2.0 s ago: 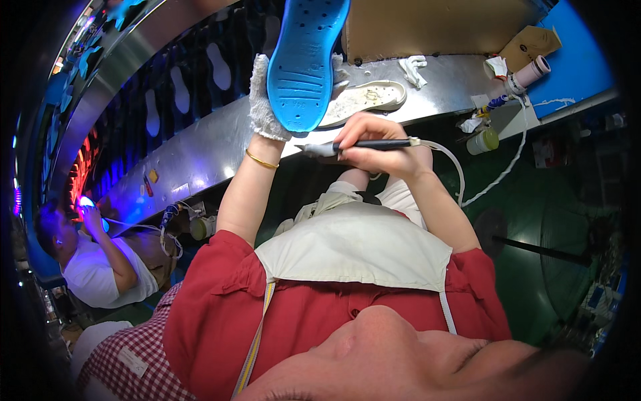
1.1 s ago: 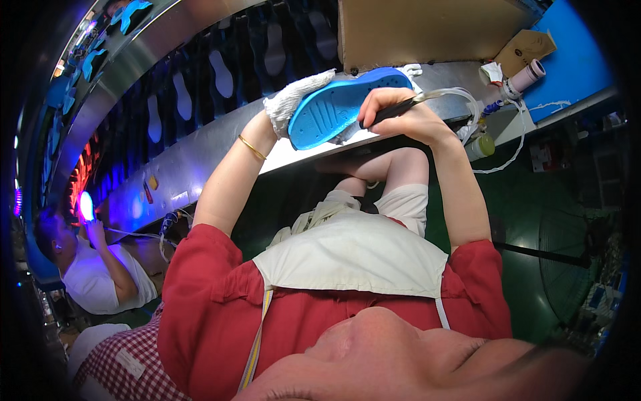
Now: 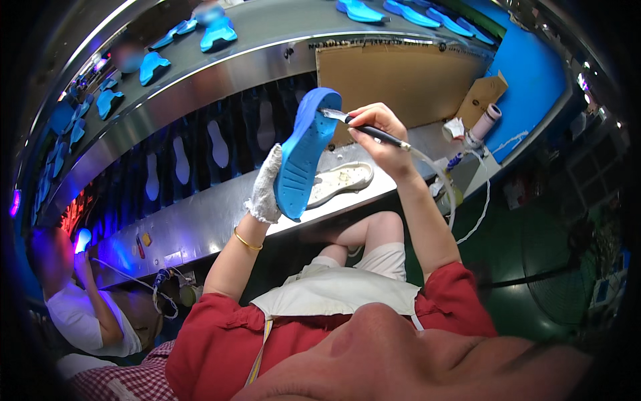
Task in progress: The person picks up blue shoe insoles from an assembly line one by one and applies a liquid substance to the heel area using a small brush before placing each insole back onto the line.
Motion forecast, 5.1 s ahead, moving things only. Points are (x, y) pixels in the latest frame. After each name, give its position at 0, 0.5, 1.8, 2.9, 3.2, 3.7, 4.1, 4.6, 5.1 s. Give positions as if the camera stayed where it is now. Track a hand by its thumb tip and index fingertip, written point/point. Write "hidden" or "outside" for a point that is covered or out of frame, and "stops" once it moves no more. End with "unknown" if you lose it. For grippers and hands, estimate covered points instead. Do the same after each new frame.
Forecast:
black glue brush with hose: (367, 129) (398, 144) (347, 191) (330, 236) (343, 226) (321, 228) (327, 220) (333, 214) (333, 203)
blue shoe sole: (306, 152) (306, 9) (306, 9) hidden hidden hidden hidden hidden hidden
blue shoe sole: (217, 33) (217, 33) (308, 230) (302, 230) (306, 216) (266, 176) (259, 168) (306, 169) (301, 179)
left hand: (273, 146)/(307, 147) (248, 9)/(244, 2) (269, 194)/(309, 183) (264, 192)/(303, 192) (276, 204)/(318, 204) (232, 187)/(286, 155) (219, 186)/(278, 146) (280, 158)/(316, 161) (299, 150)/(312, 171)
right hand: (353, 138)/(354, 133) (377, 148)/(381, 141) (337, 193)/(345, 191) (319, 239)/(320, 230) (332, 229)/(333, 224) (314, 228)/(316, 221) (322, 219)/(321, 214) (332, 226)/(327, 222) (329, 212)/(325, 209)

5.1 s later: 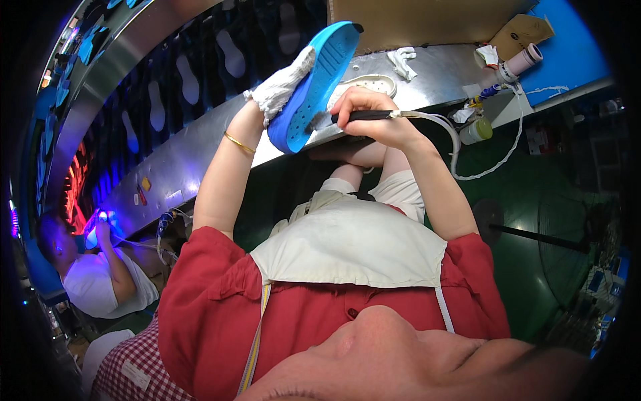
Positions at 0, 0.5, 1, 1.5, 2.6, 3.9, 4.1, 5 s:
black glue brush with hose: (356, 116) (378, 94) (361, 95) (348, 137) (351, 129) (346, 110) (367, 113) (361, 90)
blue shoe sole: (314, 88) (267, 50) (328, 126) (308, 111) (293, 69) (332, 93) (330, 103) (303, 81)
left hand: (311, 54)/(328, 78) (210, 59)/(270, 42) (297, 104)/(334, 98) (272, 94)/(310, 83) (241, 90)/(299, 57) (314, 64)/(334, 89) (316, 68)/(339, 91) (260, 74)/(307, 76)
right hand: (350, 128)/(346, 125) (373, 108)/(371, 98) (346, 102)/(349, 91) (334, 143)/(333, 126) (337, 137)/(340, 129) (342, 130)/(336, 127) (359, 130)/(354, 125) (357, 100)/(350, 95)

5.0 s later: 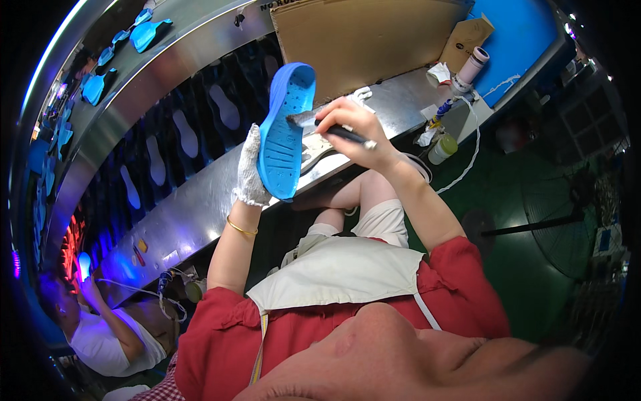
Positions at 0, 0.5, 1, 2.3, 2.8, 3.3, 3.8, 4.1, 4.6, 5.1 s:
black glue brush with hose: (333, 128) (350, 112) (357, 105) (325, 155) (306, 180) (328, 198) (307, 205) (300, 197) (307, 173) (301, 174)
blue shoe sole: (285, 130) (279, 130) outside hidden hidden hidden hidden hidden hidden hidden
blue shoe sole: (148, 35) (148, 35) (148, 35) (290, 204) (290, 193) (290, 212) (258, 164) (228, 152) (227, 142) (275, 138)
left hand: (250, 128)/(288, 125) (243, 132)/(283, 126) outside (248, 170)/(287, 155) (243, 170)/(279, 157) (242, 185)/(298, 176) (241, 164)/(277, 147) (192, 176)/(243, 119) (187, 174)/(247, 114) (260, 112)/(281, 124)
right hand: (331, 138)/(325, 134) (335, 118)/(332, 114) (347, 114)/(348, 103) (312, 160)/(315, 150) (297, 186)/(297, 175) (319, 206)/(318, 198) (300, 209)/(299, 202) (296, 197)/(294, 192) (305, 182)/(301, 177) (302, 187)/(298, 185)

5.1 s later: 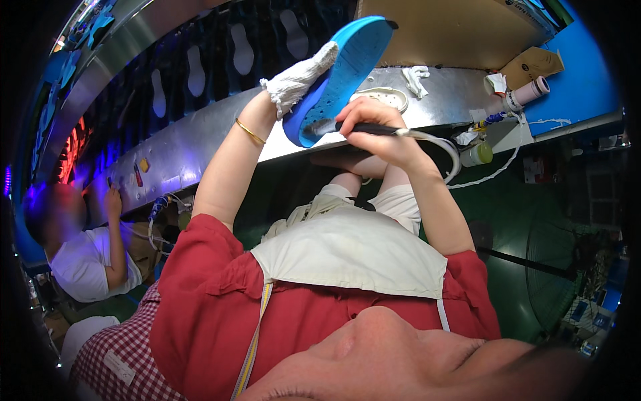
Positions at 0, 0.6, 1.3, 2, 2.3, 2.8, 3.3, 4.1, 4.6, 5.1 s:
black glue brush with hose: (356, 127) (371, 119) (382, 102) (344, 156) (347, 157) (357, 155) (370, 133) (356, 150) (357, 138) (389, 129)
blue shoe sole: (337, 82) (326, 94) (333, 134) (314, 110) (310, 100) (325, 74) (316, 65) (318, 58) (351, 74) (354, 110)
left hand: (332, 50)/(343, 70) (328, 58)/(339, 78) (305, 109)/(343, 105) (280, 89)/(319, 84) (273, 74)/(317, 70) (272, 87)/(325, 73) (267, 69)/(329, 56) (275, 50)/(323, 47) (316, 48)/(343, 66) (341, 70)/(357, 93)
right hand: (353, 141)/(349, 137) (367, 132)/(365, 129) (365, 105)/(373, 94) (339, 157)/(338, 137) (339, 162)/(338, 145) (345, 153)/(349, 143) (353, 140)/(355, 132) (347, 152)/(349, 147) (349, 143)/(348, 138) (381, 143)/(377, 136)

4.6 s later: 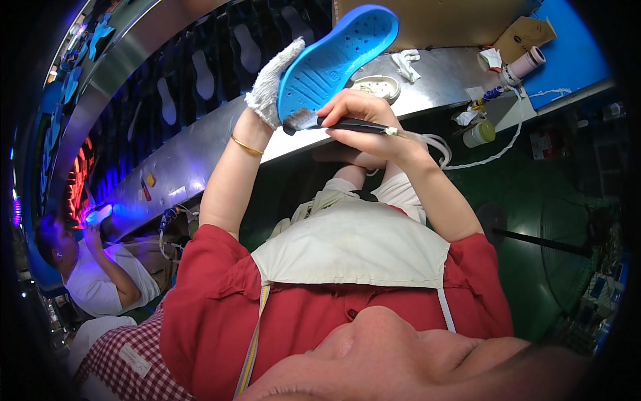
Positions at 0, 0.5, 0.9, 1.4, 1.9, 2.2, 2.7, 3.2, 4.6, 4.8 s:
black glue brush with hose: (343, 123) (374, 111) (403, 68) (396, 79) (444, 75) (442, 102) (410, 99) (505, 55) (378, 78) (322, 112)
blue shoe sole: (333, 64) (341, 98) (335, 85) (317, 72) outside outside outside outside outside hidden
blue shoe sole: hidden outside outside outside outside outside (103, 24) (174, 153) (252, 191) (276, 157)
left hand: (294, 44)/(323, 57) (322, 61)/(343, 81) (310, 58)/(350, 74) (281, 58)/(322, 63) outside outside outside (99, 97)/(115, 103) (201, 162)/(258, 141) (212, 131)/(264, 100)
right hand: (336, 129)/(333, 124) (368, 126)/(364, 120) (392, 72)/(392, 65) (379, 89)/(381, 81) (432, 70)/(433, 60) (429, 98)/(430, 88) (389, 99)/(392, 89) (514, 56)/(517, 42) (371, 80)/(367, 70) (312, 116)/(312, 101)

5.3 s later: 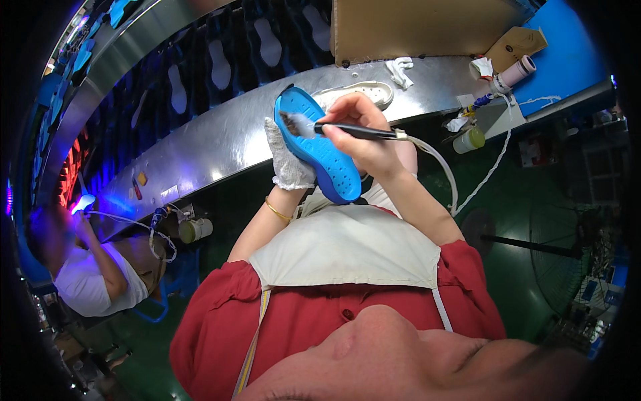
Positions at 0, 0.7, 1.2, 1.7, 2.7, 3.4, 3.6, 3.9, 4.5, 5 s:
black glue brush with hose: (343, 129) (342, 162) (345, 170) (346, 132) (342, 130) (367, 99) (360, 101) (362, 99) (344, 133) (345, 140)
blue shoe sole: (317, 145) (305, 154) (307, 140) (261, 90) (309, 92) (269, 58) (264, 97) (323, 127) (305, 112) (296, 104)
left hand: (261, 122)/(305, 106) (254, 115)/(300, 111) (271, 130)/(324, 130) (226, 106)/(288, 64) (304, 63)/(318, 88) (224, 54)/(273, 49) (240, 74)/(280, 75) (288, 107)/(325, 97) (267, 90)/(301, 82) (250, 79)/(294, 72)
right hand: (327, 131)/(333, 113) (331, 169)/(332, 158) (336, 171)/(337, 163) (335, 135)/(336, 128) (334, 140)/(334, 136) (358, 108)/(358, 101) (351, 106)/(352, 93) (345, 99)/(353, 89) (334, 136)/(334, 119) (332, 146)/(332, 137)

